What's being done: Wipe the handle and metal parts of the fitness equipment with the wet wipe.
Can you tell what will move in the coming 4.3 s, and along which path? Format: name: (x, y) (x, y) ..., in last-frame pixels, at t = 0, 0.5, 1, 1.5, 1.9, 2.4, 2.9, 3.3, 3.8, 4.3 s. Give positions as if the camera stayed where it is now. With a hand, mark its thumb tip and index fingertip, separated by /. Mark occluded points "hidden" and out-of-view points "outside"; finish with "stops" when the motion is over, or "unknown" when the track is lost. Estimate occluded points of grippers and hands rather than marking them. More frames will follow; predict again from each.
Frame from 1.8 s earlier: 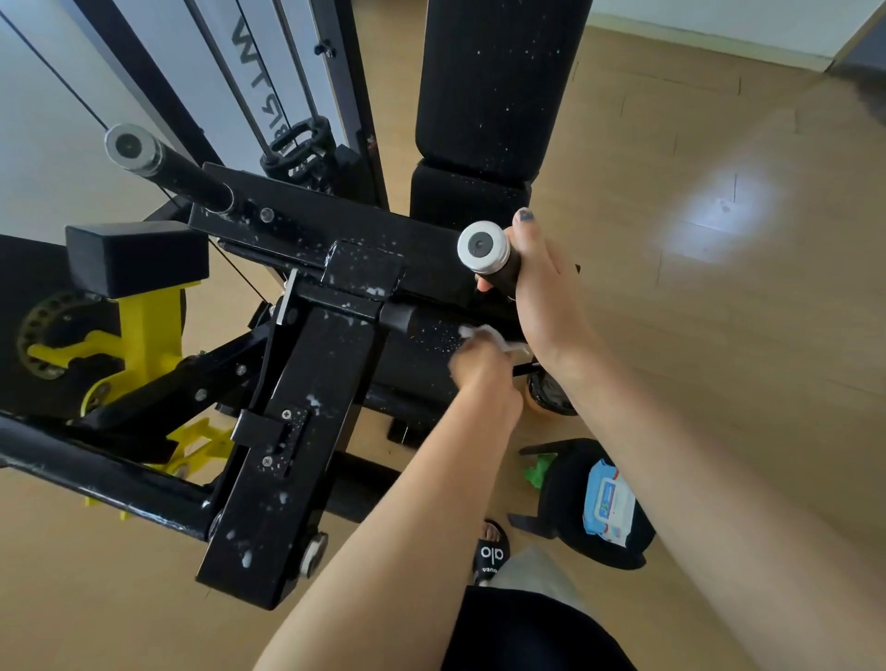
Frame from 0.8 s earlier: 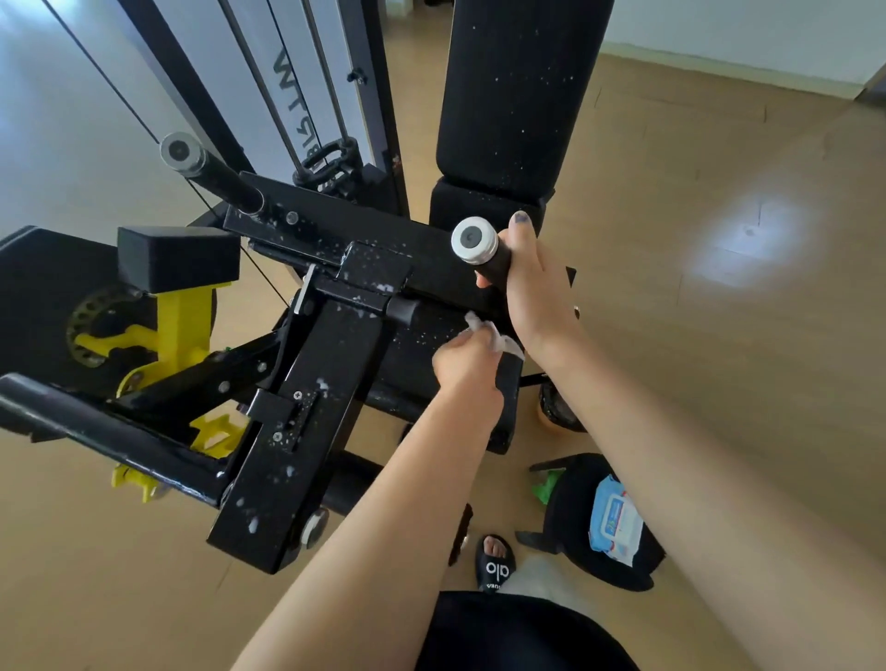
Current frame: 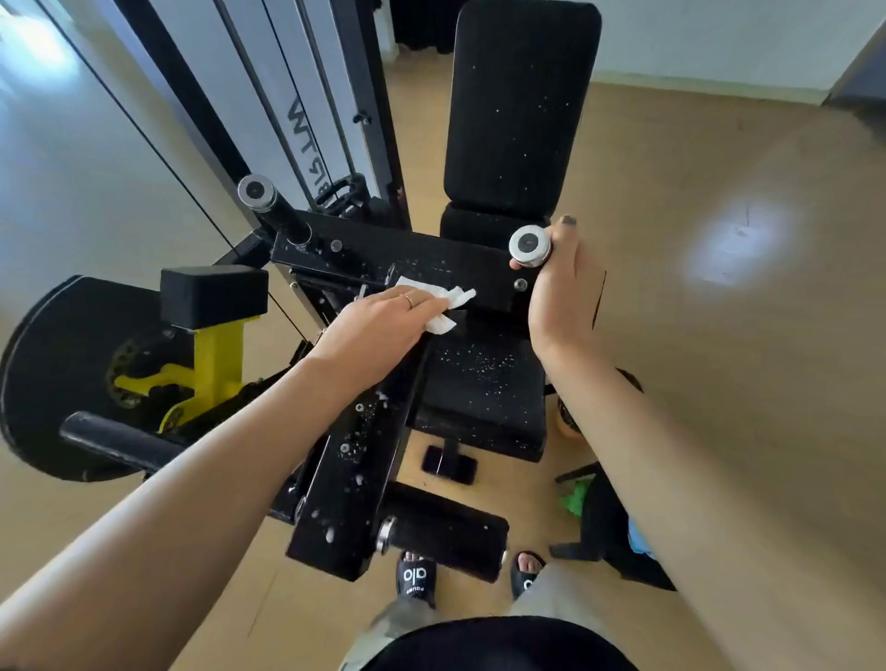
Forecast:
white wet wipe: (436, 302) (426, 296) (404, 307) (434, 345) (440, 357) (399, 336) (436, 301) (446, 301) (456, 295) (435, 257)
left hand: (405, 332)/(437, 301) (388, 318)/(423, 293) (357, 334)/(386, 327) (379, 364)/(430, 336) (390, 356)/(430, 348) (352, 340)/(391, 322) (383, 336)/(413, 305) (391, 326)/(429, 306) (407, 298)/(459, 288) (379, 259)/(441, 256)
right hand: (568, 217)/(528, 266) (540, 211)/(521, 267) stops

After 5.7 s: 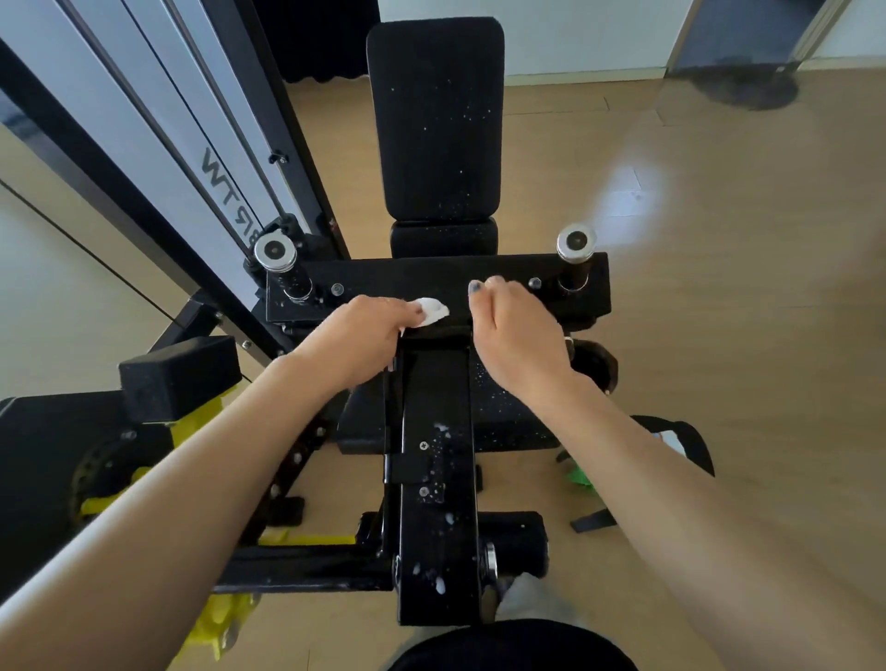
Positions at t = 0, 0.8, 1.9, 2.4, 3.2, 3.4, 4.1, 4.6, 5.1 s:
white wet wipe: (431, 311) (422, 316) (386, 286) (365, 283) (331, 315) (303, 313) (284, 294) (273, 286) (242, 281)
left hand: (377, 323)/(418, 305) (374, 336)/(415, 320) (365, 303)/(362, 299) (355, 292)/(360, 293) (324, 332)/(324, 325) (298, 328)/(298, 324) (273, 304)/(282, 307) (259, 289)/(269, 303) (224, 267)/(227, 288)
right hand: (479, 281)/(483, 306) (474, 279)/(476, 334) stops

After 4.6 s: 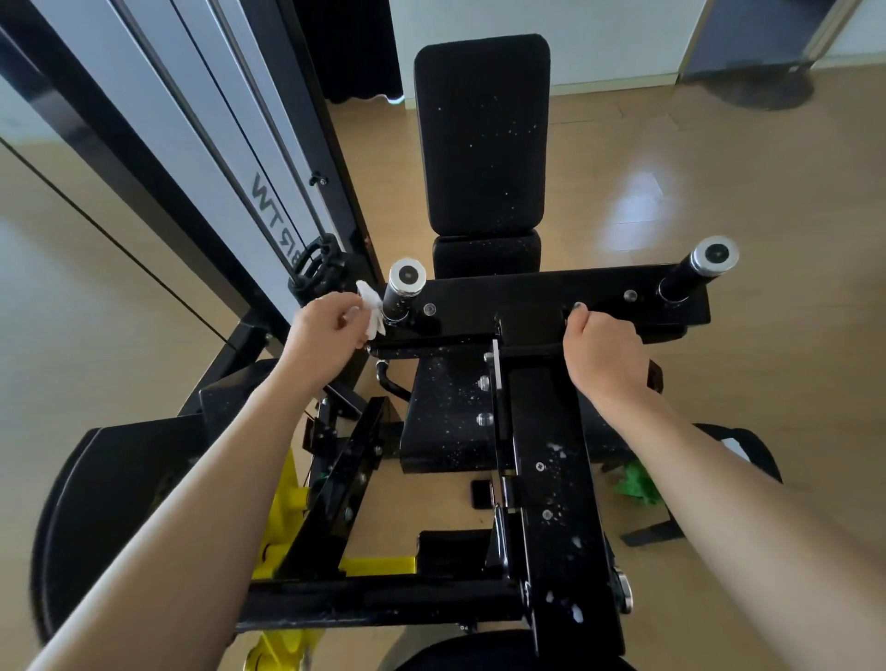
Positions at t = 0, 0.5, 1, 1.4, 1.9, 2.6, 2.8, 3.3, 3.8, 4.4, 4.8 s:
white wet wipe: (371, 309) (359, 306) (371, 310) (369, 310) (328, 324) (397, 302) (401, 290) (407, 280) (414, 270) (395, 294) (383, 329)
left hand: (358, 312)/(367, 325) (340, 293)/(347, 314) (347, 297)/(366, 306) (333, 280)/(345, 296) (311, 246)/(313, 280) (417, 316)/(415, 271) (439, 285)/(417, 277) (432, 289)/(417, 297) (452, 260)/(426, 271) (447, 273)/(421, 288) (391, 327)/(387, 306)

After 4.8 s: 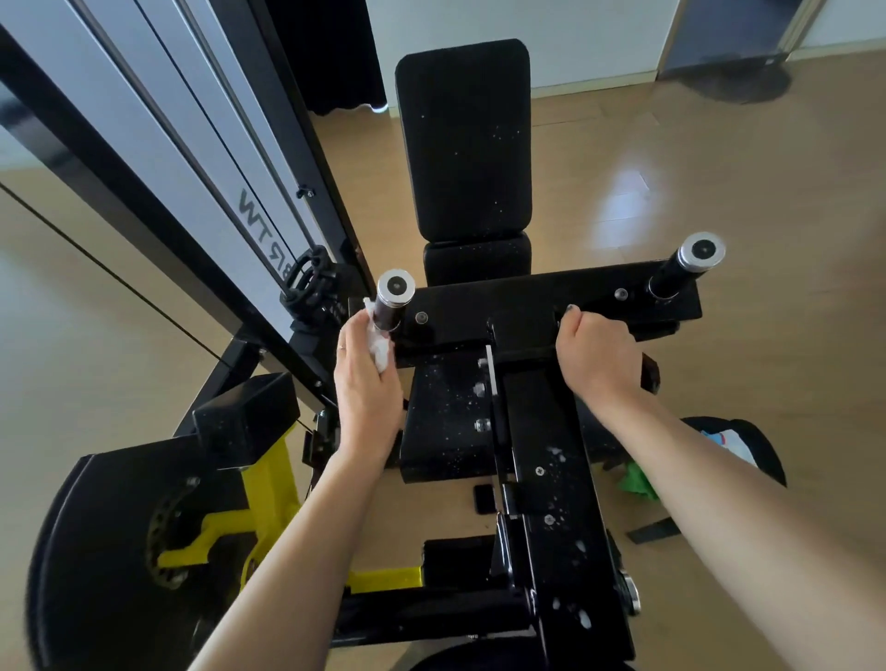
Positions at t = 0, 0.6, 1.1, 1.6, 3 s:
white wet wipe: (377, 340) (461, 317) (432, 292) (419, 325) (408, 361)
left hand: (384, 338)/(379, 316) (440, 311)/(444, 301) (429, 336)/(415, 277) (414, 382)/(408, 318) (413, 359)/(428, 356)

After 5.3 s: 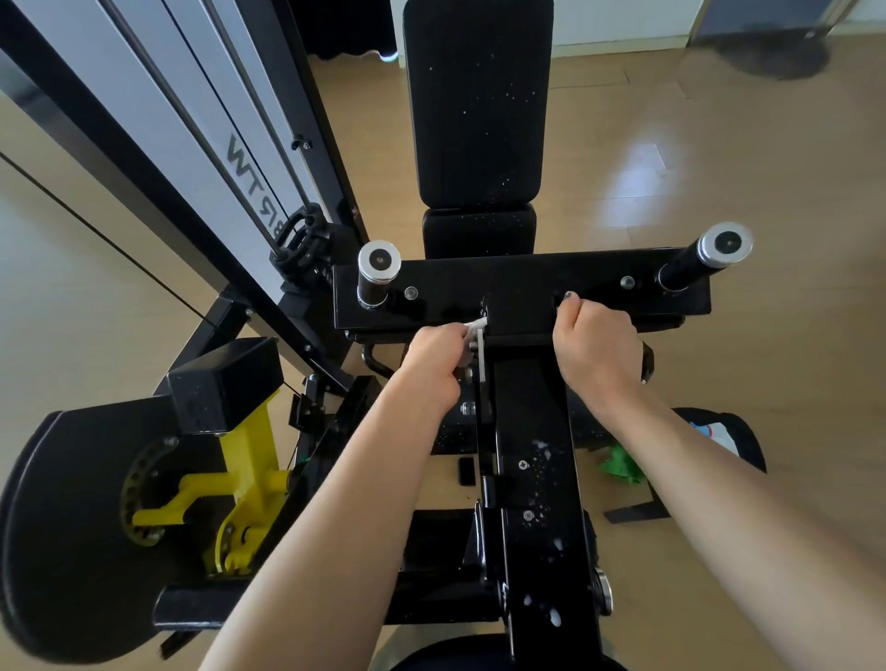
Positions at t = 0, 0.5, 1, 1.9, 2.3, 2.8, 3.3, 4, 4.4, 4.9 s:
white wet wipe: (472, 328) (461, 333) (451, 337) (565, 437) (551, 408) (546, 461) (547, 530) (557, 584) (539, 545) (553, 529)
right hand: (578, 291)/(568, 343) (579, 288)/(565, 338) (580, 289)/(567, 340) (569, 288)/(563, 332) (574, 322)/(571, 307) (546, 535)/(528, 465) (532, 600)/(531, 526) (562, 667)/(544, 583) (529, 630)/(529, 551) (527, 593)/(539, 520)

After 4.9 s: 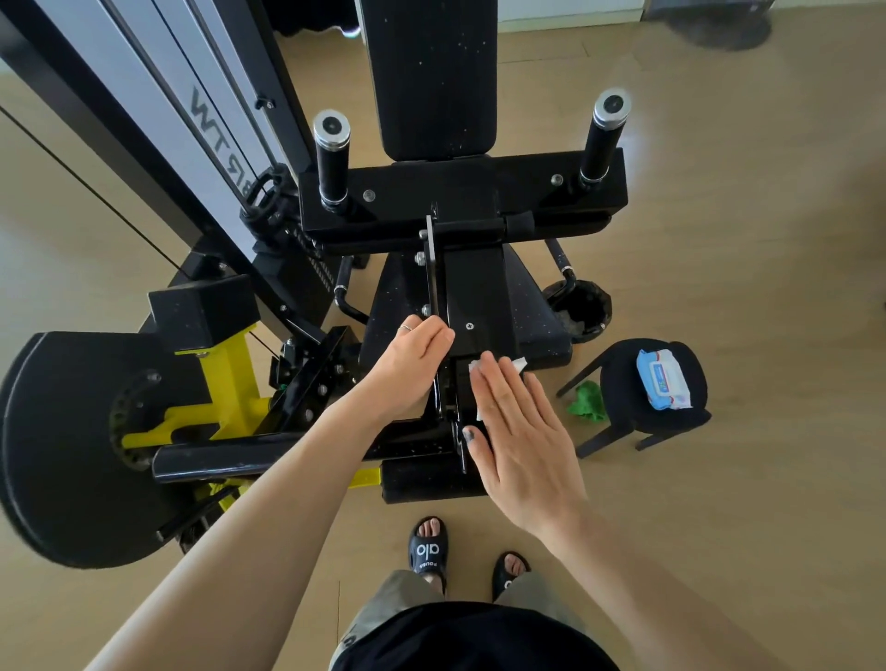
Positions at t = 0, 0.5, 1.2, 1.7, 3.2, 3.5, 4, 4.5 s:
white wet wipe: (496, 371) (504, 390) (471, 377) (481, 431) (506, 360) (474, 419) (446, 419) (465, 423)
left hand: (447, 328)/(449, 348) (446, 328)/(446, 352) (447, 326)/(450, 345) (445, 327)/(445, 350) (446, 328)/(445, 350) (447, 328)/(447, 350) (421, 371)/(421, 352) (487, 422)/(445, 407)
right hand: (475, 421)/(485, 367) (498, 403)/(511, 350) (467, 408)/(477, 356) (477, 474)/(480, 415) (510, 374)/(509, 356) (488, 444)/(476, 416) (469, 443)/(451, 407) (516, 403)/(524, 357)

